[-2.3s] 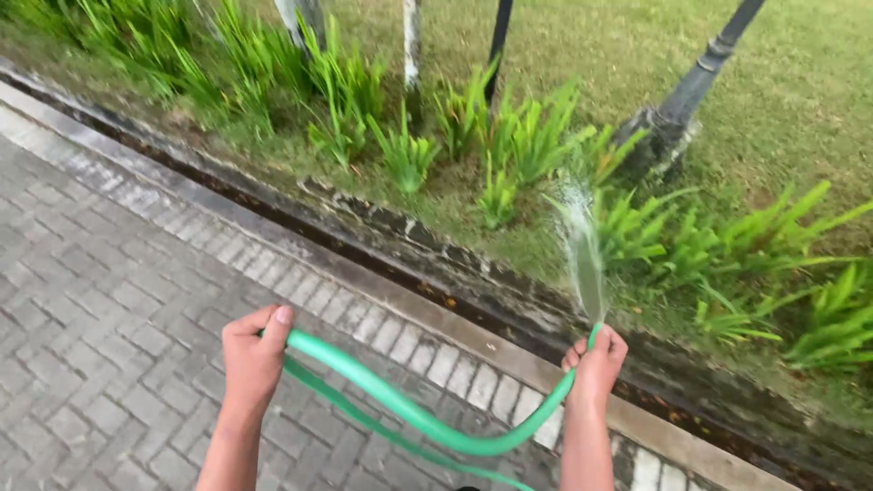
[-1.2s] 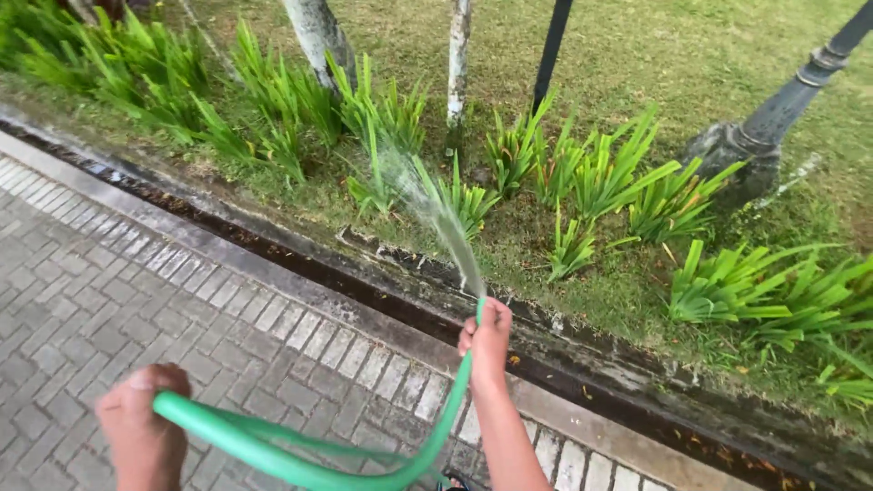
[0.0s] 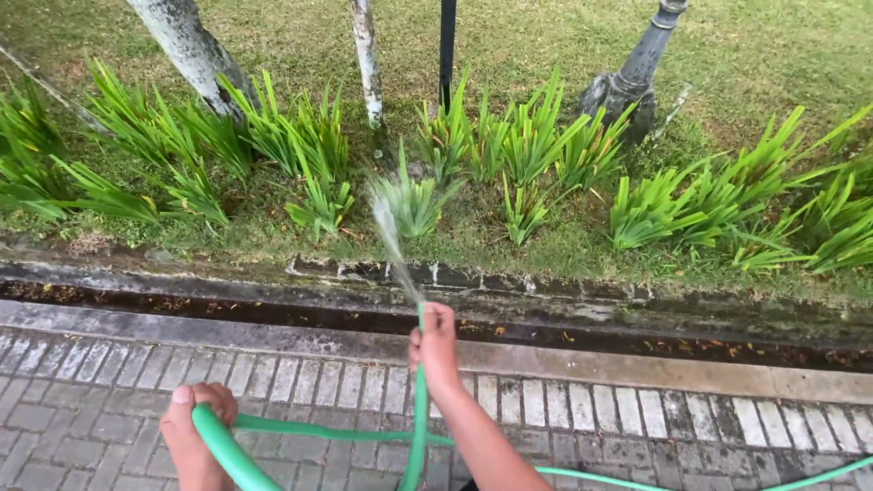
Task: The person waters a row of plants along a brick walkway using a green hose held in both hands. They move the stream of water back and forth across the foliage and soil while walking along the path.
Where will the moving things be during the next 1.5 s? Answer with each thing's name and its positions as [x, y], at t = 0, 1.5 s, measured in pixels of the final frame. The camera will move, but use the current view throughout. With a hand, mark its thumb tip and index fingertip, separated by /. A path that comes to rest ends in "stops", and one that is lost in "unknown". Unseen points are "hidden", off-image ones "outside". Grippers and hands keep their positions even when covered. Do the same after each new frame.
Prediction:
green garden hose: [415, 457] [490, 440]
left hand: [182, 389]/[213, 417] [283, 333]/[301, 358]
right hand: [432, 308]/[428, 310] [517, 329]/[512, 330]

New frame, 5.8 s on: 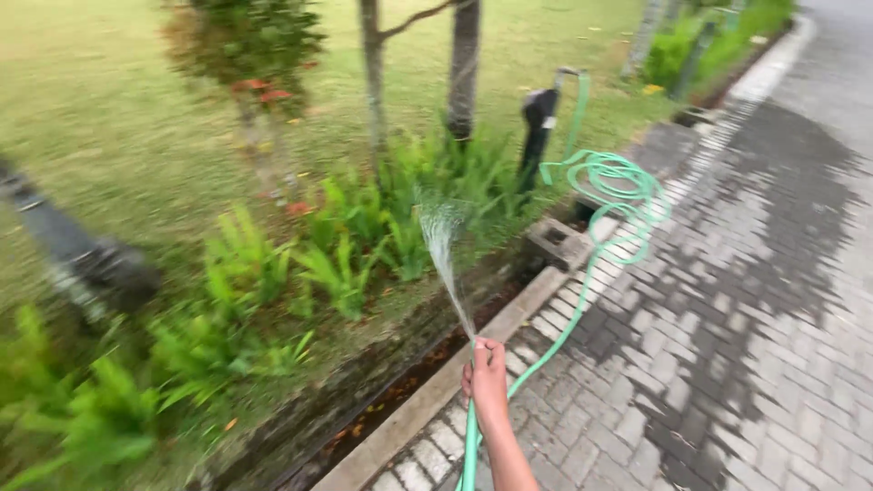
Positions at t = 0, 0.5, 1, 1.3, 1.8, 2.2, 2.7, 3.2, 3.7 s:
green garden hose: [471, 450] outside outside outside outside outside outside outside outside
right hand: [479, 345]/[476, 346] [352, 448]/[351, 448] outside outside outside outside outside outside outside

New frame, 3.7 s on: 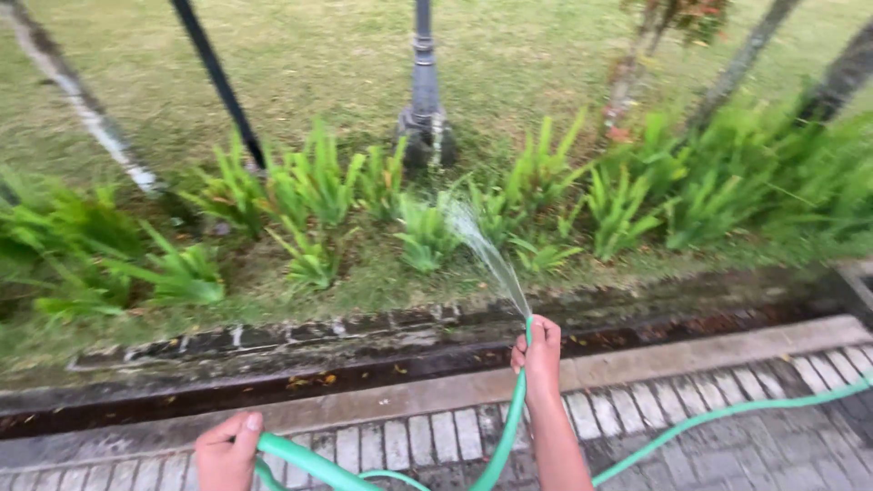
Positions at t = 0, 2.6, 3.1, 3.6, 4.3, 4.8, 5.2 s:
green garden hose: [494, 471] [767, 457] [752, 447] outside outside outside outside
left hand: [260, 419]/[260, 437] [504, 399]/[514, 430] [506, 400]/[522, 425] [613, 368]/[624, 400] [767, 317]/[774, 340] outside outside
right hand: [534, 320]/[532, 319] [780, 326]/[767, 328] [736, 326]/[721, 326] outside outside outside outside

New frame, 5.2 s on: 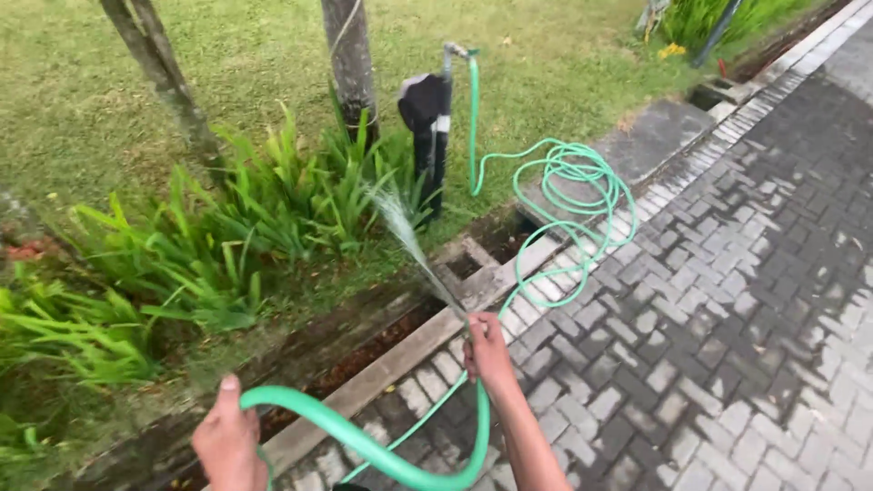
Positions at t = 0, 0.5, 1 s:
green garden hose: [430, 481] [556, 376] [564, 291]
left hand: [230, 382]/[245, 413] [336, 322]/[352, 347] [445, 219]/[455, 238]
right hand: [471, 319]/[470, 321] [531, 273]/[527, 278] [580, 225]/[578, 230]

